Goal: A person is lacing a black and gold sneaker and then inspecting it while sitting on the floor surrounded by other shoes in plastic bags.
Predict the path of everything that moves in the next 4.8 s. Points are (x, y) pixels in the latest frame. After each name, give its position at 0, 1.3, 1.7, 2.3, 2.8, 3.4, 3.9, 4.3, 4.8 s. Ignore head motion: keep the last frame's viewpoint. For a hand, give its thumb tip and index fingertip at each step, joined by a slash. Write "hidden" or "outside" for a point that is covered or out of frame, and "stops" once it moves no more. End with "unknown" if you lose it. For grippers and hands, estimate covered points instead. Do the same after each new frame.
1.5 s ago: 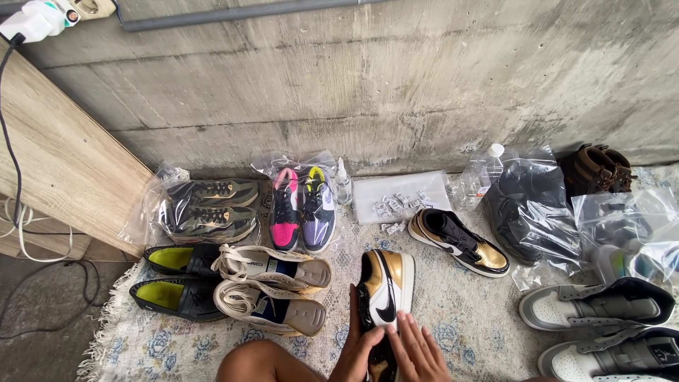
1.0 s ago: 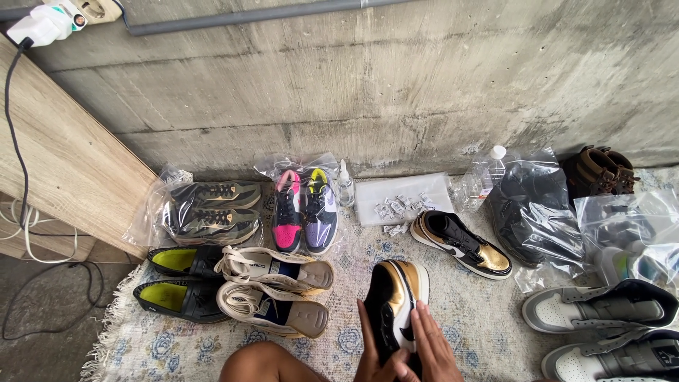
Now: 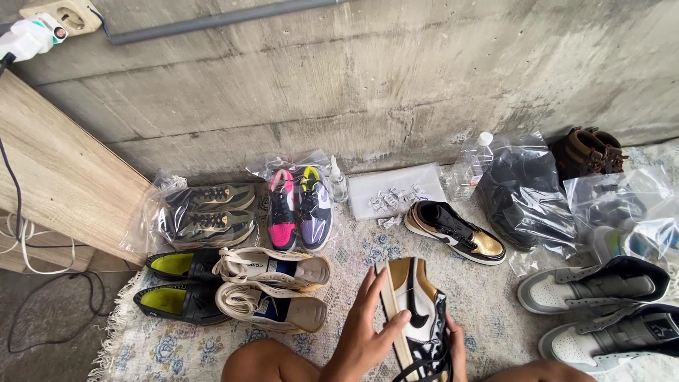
black and gold sneaker: (418, 324) (439, 310) (434, 316) (428, 321) (440, 317) (403, 345) (422, 327) (416, 331) (409, 339)
black shoelace: (426, 363) (438, 324) (441, 330) (431, 347) (442, 336) hidden hidden hidden hidden
left hand: (405, 312)/(385, 270) (404, 354)/(399, 326) (423, 345)/(425, 346) (418, 327)/(403, 293) (426, 375)/(422, 325) (400, 293)/(406, 266) (395, 341)/(401, 304) (388, 331)/(393, 298) (383, 300)/(396, 274)
right hand: (453, 328)/(441, 313) (468, 300)/(456, 278) (466, 305)/(456, 288) (449, 320)/(444, 298) (466, 311)/(455, 288) (423, 352)/(423, 314) (442, 333)/(447, 298) (432, 343)/(436, 306) (421, 352)/(423, 314)

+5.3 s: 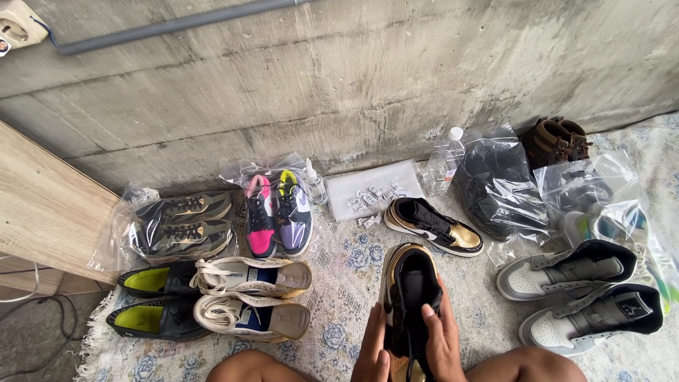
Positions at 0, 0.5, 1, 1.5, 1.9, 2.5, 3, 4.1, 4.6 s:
black and gold sneaker: (410, 314) (390, 326) (390, 320) (377, 304) (362, 318) (366, 298) (342, 281) (361, 308) (366, 318)
black shoelace: (407, 345) (416, 325) (425, 305) (433, 287) (417, 295) (390, 312) (376, 325) (360, 327) hidden
left hand: (385, 350)/(386, 311) (361, 309)/(364, 272) (362, 295)/(368, 292) (334, 311)/(342, 302) (325, 326)/(325, 310) (309, 315)/(318, 308) (294, 303)/(303, 293) (326, 321)/(323, 303) (344, 308)/(343, 296)
right hand: (427, 311)/(435, 279) (404, 332)/(414, 294) (378, 358)/(376, 316) (369, 345)/(362, 303) (421, 308)/(409, 294) (417, 319)/(383, 315) (388, 354)/(389, 373) (380, 335)/(369, 294) (392, 360)/(380, 292)

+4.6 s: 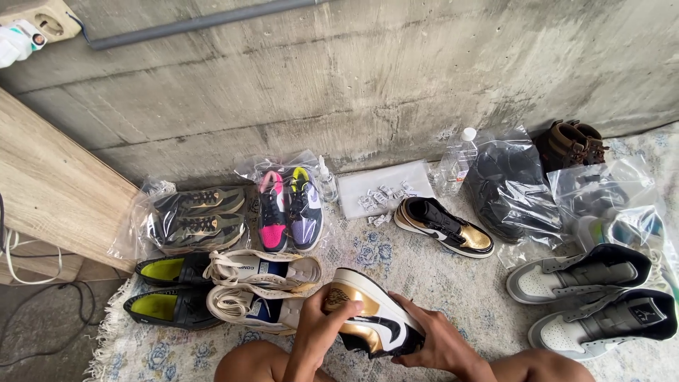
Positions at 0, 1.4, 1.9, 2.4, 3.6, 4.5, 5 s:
black and gold sneaker: (376, 316) (395, 305) (393, 306) (395, 307) stops
black shoelace: hidden (404, 330) (403, 340) (405, 347) (413, 320) (415, 274) (367, 274)
right hand: (399, 361)/(390, 292) (400, 308)/(391, 310) (395, 311)/(394, 307) (392, 339)/(389, 320) (406, 333)/(391, 343) (421, 232)/(410, 253) (392, 225)/(396, 185)

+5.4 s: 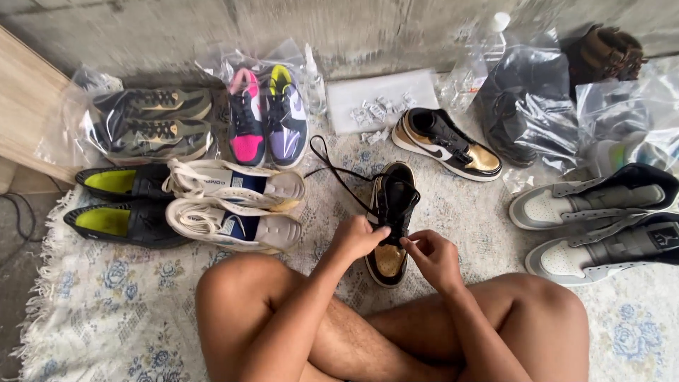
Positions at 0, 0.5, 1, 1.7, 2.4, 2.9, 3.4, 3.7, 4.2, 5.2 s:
black shoelace: (359, 196) (366, 197) (374, 193) (419, 214) (421, 222) (427, 217) (426, 221) (427, 220) (382, 208) (391, 209)
left hand: (387, 234)/(371, 240) (388, 224)/(376, 221) (388, 215)/(382, 212) (375, 189)/(367, 191) (341, 211)/(338, 187) (388, 230)/(382, 230) (378, 233)/(376, 234) (393, 220)/(384, 208) (405, 221)/(396, 230) (380, 191)/(382, 194)
right hand: (405, 243)/(411, 242) (397, 231)/(402, 221) (406, 217)/(405, 216) (470, 204)/(464, 206) (515, 202)/(511, 205) (510, 201)/(502, 199) (531, 199)/(529, 198) (522, 200)/(521, 206) (397, 163)/(392, 153) (407, 224)/(405, 235)

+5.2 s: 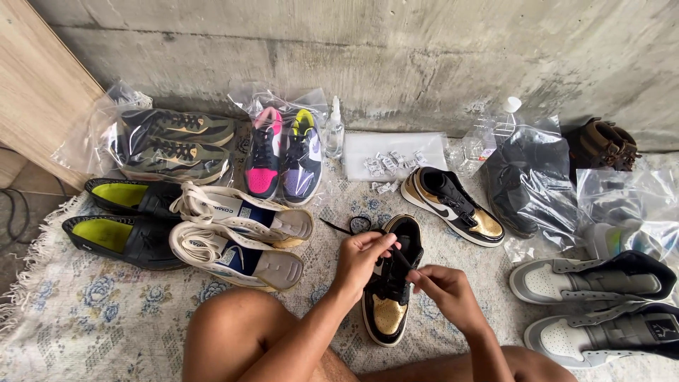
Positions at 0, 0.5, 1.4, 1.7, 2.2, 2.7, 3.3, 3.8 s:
black shoelace: (400, 259) (398, 266) (395, 270) (396, 272) (403, 276) (414, 282) (420, 283) (408, 279)
left hand: (392, 240)/(393, 244) (373, 228)/(376, 229) (349, 213)/(351, 212) (344, 210)/(345, 210) (362, 221)/(360, 221) (416, 269)/(417, 266) (397, 257)/(393, 257) (391, 262)/(381, 251)
right hand: (414, 277)/(410, 288) (433, 299)/(425, 305) (433, 328)/(434, 325) (437, 324)/(437, 328) (456, 328)/(448, 324) (421, 281)/(410, 271) (430, 270)/(432, 276) (404, 240)/(402, 234)

